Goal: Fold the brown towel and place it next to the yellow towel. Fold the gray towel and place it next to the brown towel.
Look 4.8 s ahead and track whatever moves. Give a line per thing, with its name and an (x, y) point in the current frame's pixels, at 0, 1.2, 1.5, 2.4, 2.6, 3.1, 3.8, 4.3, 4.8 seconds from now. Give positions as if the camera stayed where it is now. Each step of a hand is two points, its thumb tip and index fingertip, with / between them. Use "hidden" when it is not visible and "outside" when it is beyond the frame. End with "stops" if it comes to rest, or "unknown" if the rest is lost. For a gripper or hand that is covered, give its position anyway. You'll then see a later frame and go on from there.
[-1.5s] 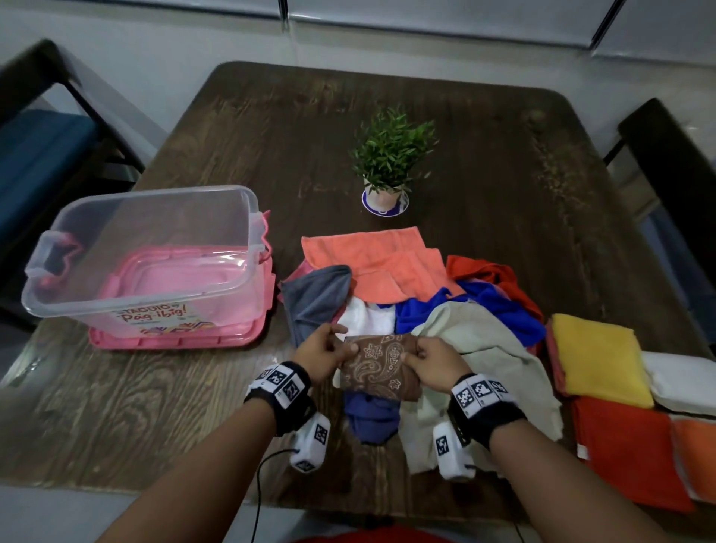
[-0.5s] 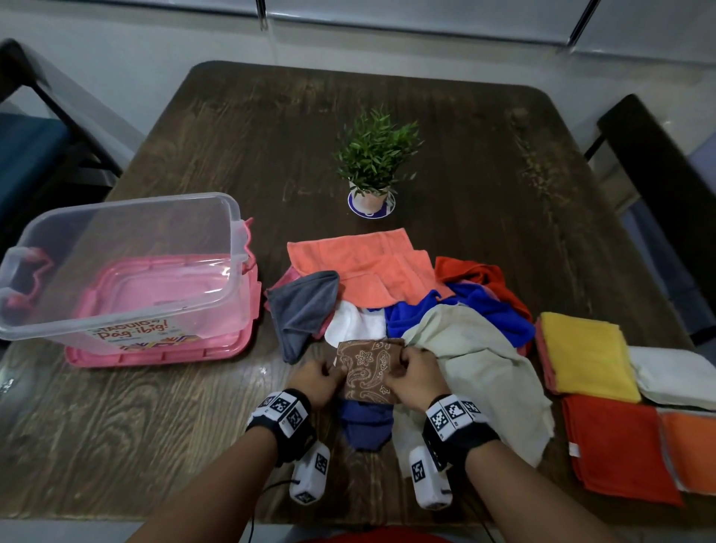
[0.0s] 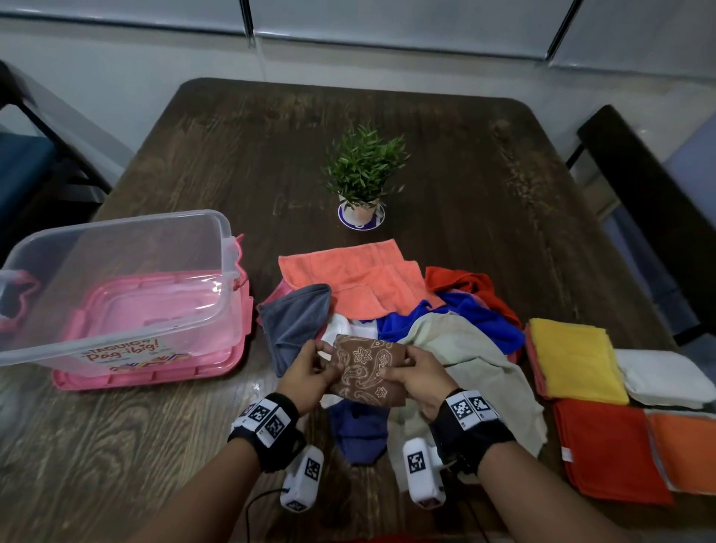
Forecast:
brown paisley towel: (368, 371) (602, 409) (664, 442) (654, 447) (653, 449) (641, 442) (676, 439) stops
left hand: (339, 369)/(333, 358) (638, 418)/(646, 380) (690, 447)/(706, 431) (697, 442)/(673, 418) (678, 425)/(677, 424) (670, 426)/(674, 428) (579, 377)/(597, 382) (351, 361)/(358, 356) (303, 352)/(299, 321)
right hand: (380, 374)/(382, 357) (672, 406)/(693, 392) outside outside outside outside/(680, 423) (600, 381)/(591, 375) (423, 373)/(419, 373) (379, 361)/(376, 353)

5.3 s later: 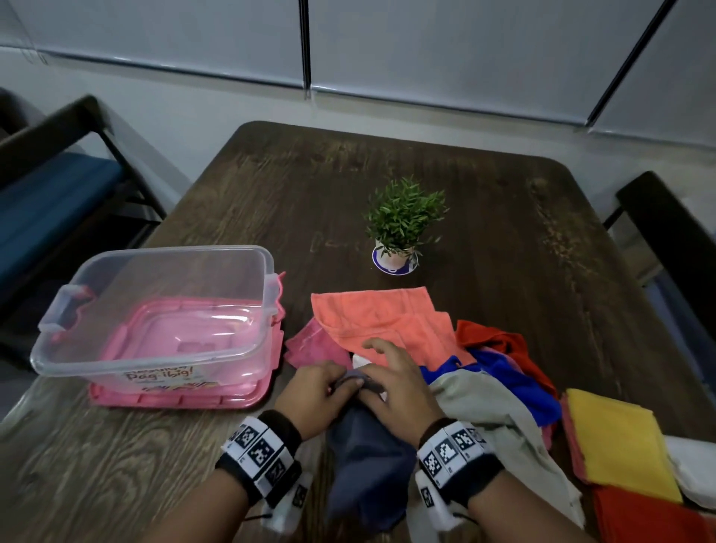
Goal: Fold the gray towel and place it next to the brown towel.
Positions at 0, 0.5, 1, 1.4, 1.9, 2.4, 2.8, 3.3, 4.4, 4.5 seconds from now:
gray towel: (365, 442) (384, 348) (372, 325) (371, 368) (359, 357) (345, 479) (337, 474) (338, 466) (383, 413) (382, 412)
left hand: (358, 380)/(342, 398) (357, 356)/(333, 352) (301, 307)/(284, 303) (293, 383)/(294, 358) (241, 316)/(248, 319) (248, 469)/(250, 481) (239, 464)/(239, 473) (249, 454)/(246, 455) (366, 403)/(356, 347) (389, 390)/(380, 360)
right hand: (358, 388)/(351, 372) (421, 306)/(407, 309) (486, 273)/(474, 275) (450, 329)/(442, 332) (467, 302)/(446, 308) (420, 445)/(429, 465) (401, 428)/(403, 430) (401, 408)/(405, 412) (387, 368)/(385, 361) (380, 366)/(386, 355)

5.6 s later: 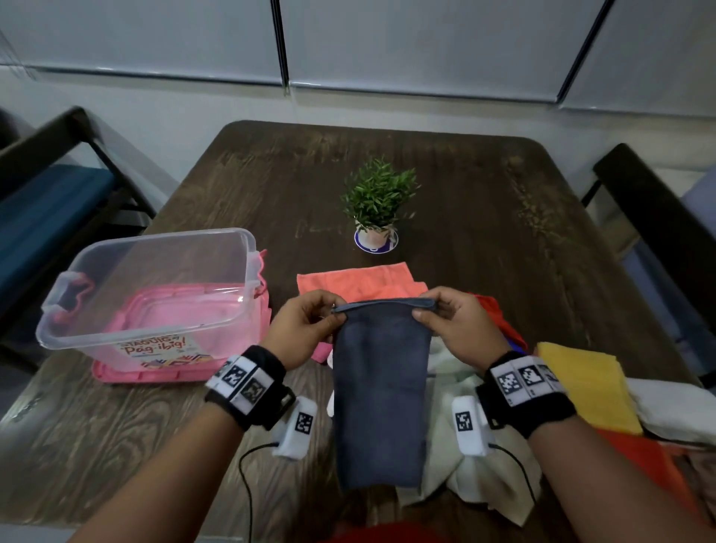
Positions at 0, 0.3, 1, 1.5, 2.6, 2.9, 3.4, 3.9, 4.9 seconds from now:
gray towel: (381, 392) (377, 408) (377, 421) (377, 423) (651, 427) (666, 471) (657, 485) (658, 484) (631, 462)
left hand: (343, 319)/(347, 312) (341, 364)/(345, 355) (322, 432)/(337, 440) (352, 394)/(345, 390) (595, 423)/(600, 426) (603, 477)/(609, 436) (601, 500)/(603, 451) (602, 489)/(591, 433) (573, 425)/(580, 421)
right hand: (415, 313)/(412, 309) (414, 364)/(409, 355) (419, 445)/(406, 444) (408, 401)/(413, 396) (651, 427)/(683, 438) (675, 493)/(670, 458) (678, 517)/(665, 482) (686, 511)/(669, 477) (620, 444)/(608, 436)

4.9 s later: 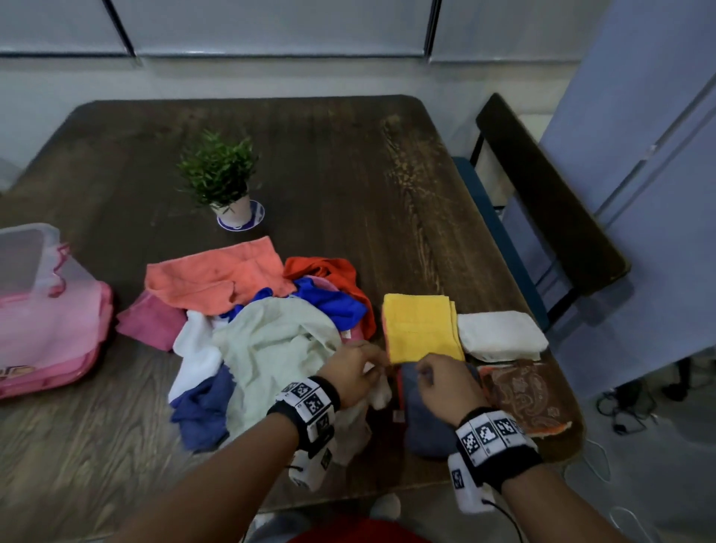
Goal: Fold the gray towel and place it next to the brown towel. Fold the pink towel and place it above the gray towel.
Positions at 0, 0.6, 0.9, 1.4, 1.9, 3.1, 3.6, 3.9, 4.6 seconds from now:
pink towel: (149, 320) (149, 320) (145, 315) (156, 357) (159, 358) (98, 306) (65, 306) (76, 297) (120, 331)
left hand: (378, 366)/(387, 362) (173, 373)/(178, 371) (156, 350)/(163, 329) (169, 389)/(177, 382) (133, 352)/(144, 342) outside outside outside (30, 299)/(31, 231)
right hand: (422, 375)/(417, 370) (237, 373)/(232, 374) (203, 386)/(193, 387) (174, 374)/(174, 366) (158, 363)/(156, 349) (114, 280)/(98, 250) (138, 288)/(138, 282) (162, 246)/(153, 247) (41, 273)/(70, 260)

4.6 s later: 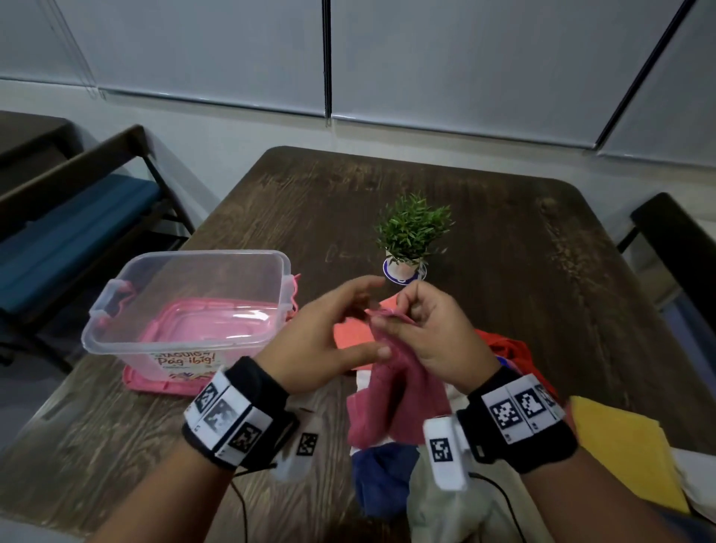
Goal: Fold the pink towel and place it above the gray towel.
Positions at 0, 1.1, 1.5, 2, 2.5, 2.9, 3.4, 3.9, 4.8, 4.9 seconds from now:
pink towel: (397, 386) (348, 351) (348, 313) (341, 452) (345, 437) (345, 436) (344, 436) (337, 423) (306, 387) (305, 378)
left hand: (388, 352)/(384, 286) (250, 285)/(258, 288) (229, 284)/(239, 295) (257, 457)/(256, 469) (268, 421)/(267, 429) (273, 420)/(274, 407) (272, 423)/(271, 413) (352, 375)/(345, 355) (265, 341)/(252, 326) (261, 335)/(251, 308)
right hand: (373, 322)/(399, 316) (454, 300)/(439, 298) (456, 287)/(437, 285) (408, 437)/(402, 448) (397, 379)/(403, 384) (400, 382)/(399, 373) (395, 394)/(396, 382) (354, 376)/(361, 344) (355, 330)/(347, 323) (350, 321)/(343, 313)

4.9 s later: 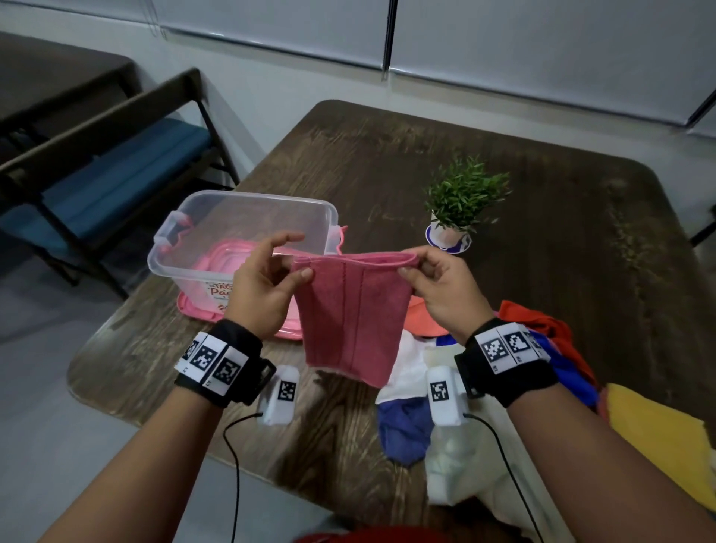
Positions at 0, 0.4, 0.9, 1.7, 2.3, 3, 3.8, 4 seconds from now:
pink towel: (352, 317) (347, 384) (344, 416) (342, 401) (350, 394) (481, 354) (712, 476) outside
left hand: (313, 273)/(306, 245) (305, 381)/(303, 373) (303, 400)/(301, 399) (312, 394)/(306, 359) (328, 381)/(317, 378) (497, 308)/(505, 302) (645, 452)/(666, 430) (658, 447)/(676, 424)
right hand: (399, 271)/(393, 262) (389, 379)/(381, 373) (377, 391)/(377, 384) (380, 387)/(372, 378) (374, 401)/(381, 364) (463, 358)/(441, 353) (714, 489)/outside outside

